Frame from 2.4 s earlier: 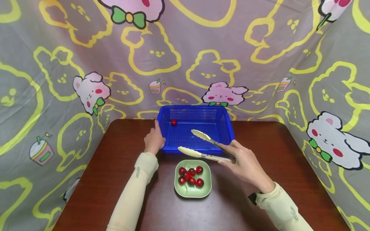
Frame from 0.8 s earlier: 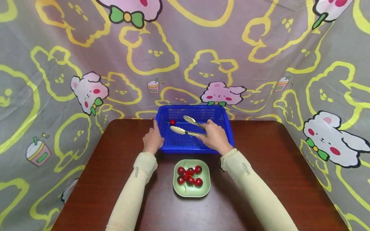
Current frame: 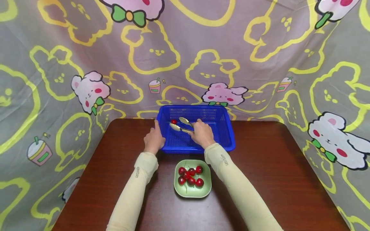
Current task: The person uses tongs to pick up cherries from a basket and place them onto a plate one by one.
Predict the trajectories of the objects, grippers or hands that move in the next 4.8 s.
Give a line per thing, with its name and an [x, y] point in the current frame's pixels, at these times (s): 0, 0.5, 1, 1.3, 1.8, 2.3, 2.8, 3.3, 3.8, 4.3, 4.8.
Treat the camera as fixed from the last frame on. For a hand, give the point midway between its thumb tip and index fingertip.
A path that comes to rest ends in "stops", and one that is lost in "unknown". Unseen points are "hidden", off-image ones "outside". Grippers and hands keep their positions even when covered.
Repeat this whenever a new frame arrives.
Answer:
metal tongs with cream tips: [187, 128] [186, 128] [185, 128] [185, 128] [185, 128] [188, 126] [191, 126] [195, 126] [199, 128] [204, 133] [209, 138]
red cherry with stem: [174, 122] [174, 122] [174, 122] [174, 121] [174, 120] [176, 119] [178, 118] [180, 116] [183, 119] [186, 123] [189, 128]
right hand: [190, 130] [189, 131] [188, 131] [188, 131] [189, 130] [191, 129] [194, 129] [198, 128] [205, 132] [212, 138] [217, 143]

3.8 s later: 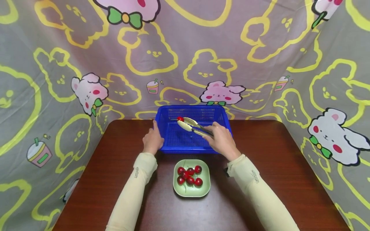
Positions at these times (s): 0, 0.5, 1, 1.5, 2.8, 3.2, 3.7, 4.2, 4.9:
metal tongs with cream tips: [197, 128] [202, 133] [206, 138] [212, 146] [219, 168] [221, 174] [221, 176] [221, 176] [221, 168]
red cherry with stem: [180, 119] [184, 123] [186, 128] [190, 136] [194, 162] [195, 170] [196, 172] [197, 172] [202, 174]
right hand: [203, 132] [209, 137] [215, 143] [222, 151] [229, 172] [228, 177] [228, 179] [227, 179] [229, 172]

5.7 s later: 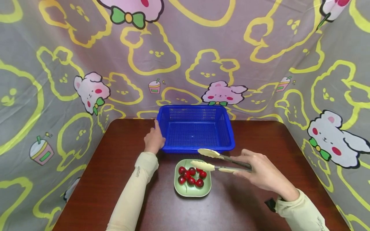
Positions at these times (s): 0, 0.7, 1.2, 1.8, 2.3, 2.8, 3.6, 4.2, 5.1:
metal tongs with cream tips: [223, 164] [237, 133] [250, 125] [258, 126] [259, 127] [260, 127] [258, 133] [257, 138] [255, 139]
right hand: [232, 167] [245, 141] [257, 132] [264, 131] [267, 131] [267, 132] [265, 136] [264, 140] [262, 142]

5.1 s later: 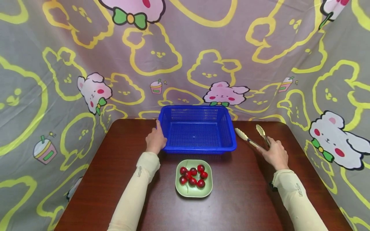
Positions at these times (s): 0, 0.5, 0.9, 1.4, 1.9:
right hand: [264, 143] [262, 149] [262, 154] stops

